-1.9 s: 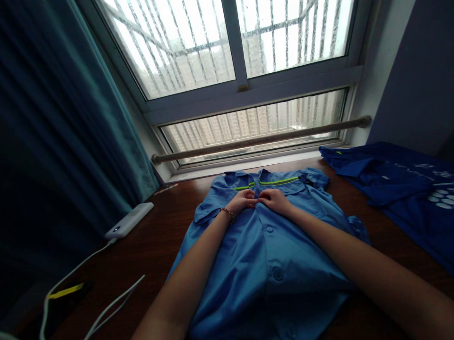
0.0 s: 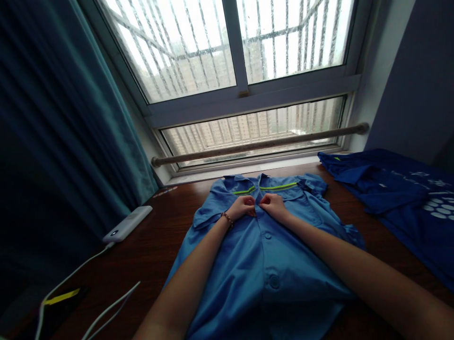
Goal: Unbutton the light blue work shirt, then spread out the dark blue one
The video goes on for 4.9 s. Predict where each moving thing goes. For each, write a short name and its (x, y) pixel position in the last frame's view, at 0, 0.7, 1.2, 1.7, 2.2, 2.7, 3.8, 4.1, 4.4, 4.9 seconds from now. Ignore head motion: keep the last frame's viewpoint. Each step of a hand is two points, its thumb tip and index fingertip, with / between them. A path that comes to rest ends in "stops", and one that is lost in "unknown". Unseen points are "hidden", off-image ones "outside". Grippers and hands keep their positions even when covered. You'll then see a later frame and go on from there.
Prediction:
left hand: (258, 208)/(257, 205) (262, 208)/(257, 209) (264, 209)/(260, 207) (263, 208)/(258, 209) (249, 196)/(246, 198) (263, 216)/(257, 215) (265, 215)/(260, 217) (265, 222)/(259, 217) (265, 222)/(259, 218) (263, 223)/(258, 221)
right hand: (261, 204)/(260, 205) (260, 203)/(261, 205) (265, 201)/(266, 197) (262, 203)/(264, 204) (282, 182)/(285, 180) (269, 220)/(269, 217) (266, 222)/(263, 220) (265, 219)/(262, 220) (264, 221)/(262, 220) (261, 223)/(264, 218)

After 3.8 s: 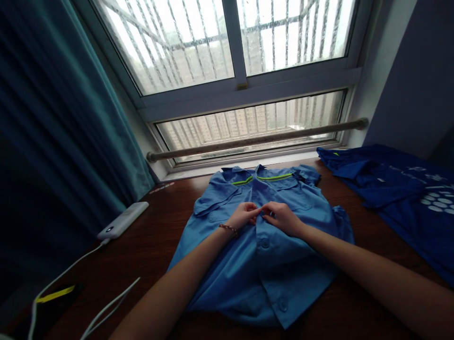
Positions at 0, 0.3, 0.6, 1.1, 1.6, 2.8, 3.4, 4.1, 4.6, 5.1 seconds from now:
light blue work shirt: (260, 234) (260, 236) (260, 236) (260, 238) (259, 237) (260, 238) (260, 238) (260, 238) (260, 234) (259, 222)
left hand: (264, 210)/(259, 212) (265, 217)/(259, 211) (264, 217)/(258, 213) (262, 217)/(257, 216) (262, 216)/(258, 216) (260, 216)/(261, 215) (266, 218)/(262, 215) (265, 219)/(262, 218) (250, 199)/(244, 202) (267, 228)/(256, 228)
right hand: (265, 217)/(263, 215) (264, 214)/(261, 215) (263, 216)/(261, 215) (260, 218)/(263, 213) (261, 217)/(264, 214) (268, 216)/(268, 218) (262, 212)/(264, 216) (267, 216)/(267, 217) (276, 196)/(277, 198) (275, 187)/(276, 183)

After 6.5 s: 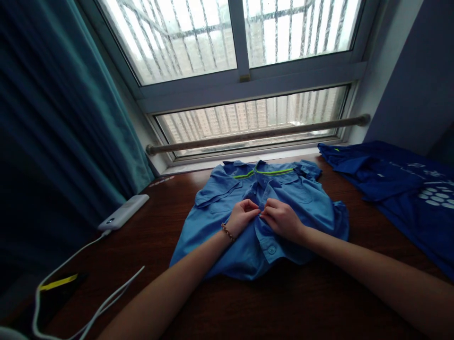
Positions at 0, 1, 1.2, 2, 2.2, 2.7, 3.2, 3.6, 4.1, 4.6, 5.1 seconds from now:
light blue work shirt: (260, 221) (260, 215) (259, 213) (262, 204) (262, 203) (260, 199) stops
left hand: (263, 211)/(257, 210) (262, 219)/(264, 225) (263, 218)/(266, 218) (270, 229)/(264, 235) (272, 233)/(267, 238) (255, 204)/(251, 208) (262, 211)/(256, 207) (264, 214)/(259, 208) (268, 214)/(259, 219) (264, 214)/(261, 209) (265, 219)/(261, 218)
right hand: (262, 214)/(265, 219) (263, 215)/(256, 213) (264, 212)/(259, 210) (273, 202)/(275, 208) (274, 204)/(275, 205) (277, 199)/(272, 196) (263, 217)/(261, 214) (262, 217)/(263, 213) (264, 214)/(264, 209) (267, 211)/(265, 210) (266, 215)/(265, 213)

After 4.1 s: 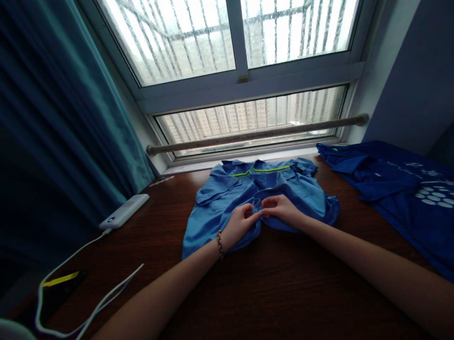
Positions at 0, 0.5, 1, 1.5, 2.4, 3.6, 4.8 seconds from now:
left hand: (264, 213)/(256, 218) (261, 213)/(258, 208) (262, 218)/(258, 217) (258, 219)/(252, 217) (260, 213)/(256, 209) (262, 217)/(260, 218) (260, 213)/(255, 214)
right hand: (261, 213)/(261, 208) (263, 210)/(262, 209) (262, 214)/(262, 212) (264, 216)/(261, 212) (260, 211)/(261, 210) (261, 210)/(264, 212) (263, 202)/(270, 203)

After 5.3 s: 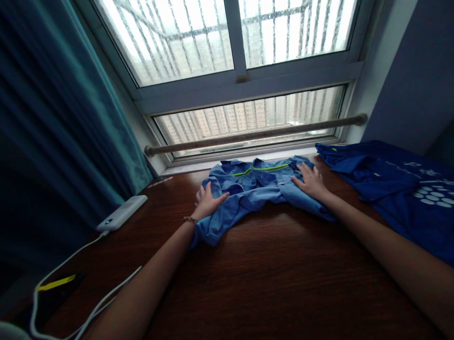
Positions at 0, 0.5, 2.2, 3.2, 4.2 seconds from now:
light blue work shirt: (255, 189) (264, 222) (149, 203) (135, 209) (135, 209)
dark blue shirt with reflective stripes: (402, 189) (402, 189) (402, 189) (366, 200) (276, 237)
left hand: (226, 193)/(213, 184) (264, 230)/(252, 197) (191, 193)/(188, 190) (233, 204)/(235, 192) (229, 197)/(225, 205)

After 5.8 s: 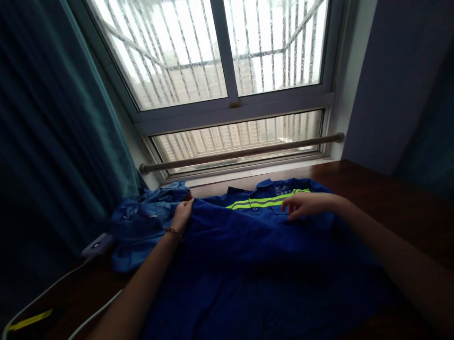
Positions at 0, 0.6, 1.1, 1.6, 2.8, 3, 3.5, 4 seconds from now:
left hand: (195, 200)/(195, 203) (254, 235)/(250, 236) (195, 191)/(196, 200) (161, 196)/(137, 204) (262, 211)/(262, 206) (257, 207)/(257, 206) (254, 209)/(254, 207) (254, 209)/(250, 206)
right hand: (291, 219)/(284, 214) (283, 224)/(297, 228) (295, 183)/(295, 184) (340, 156)/(339, 153) (266, 218)/(264, 211) (263, 213)/(261, 213) (257, 214)/(259, 211) (257, 213)/(256, 213)

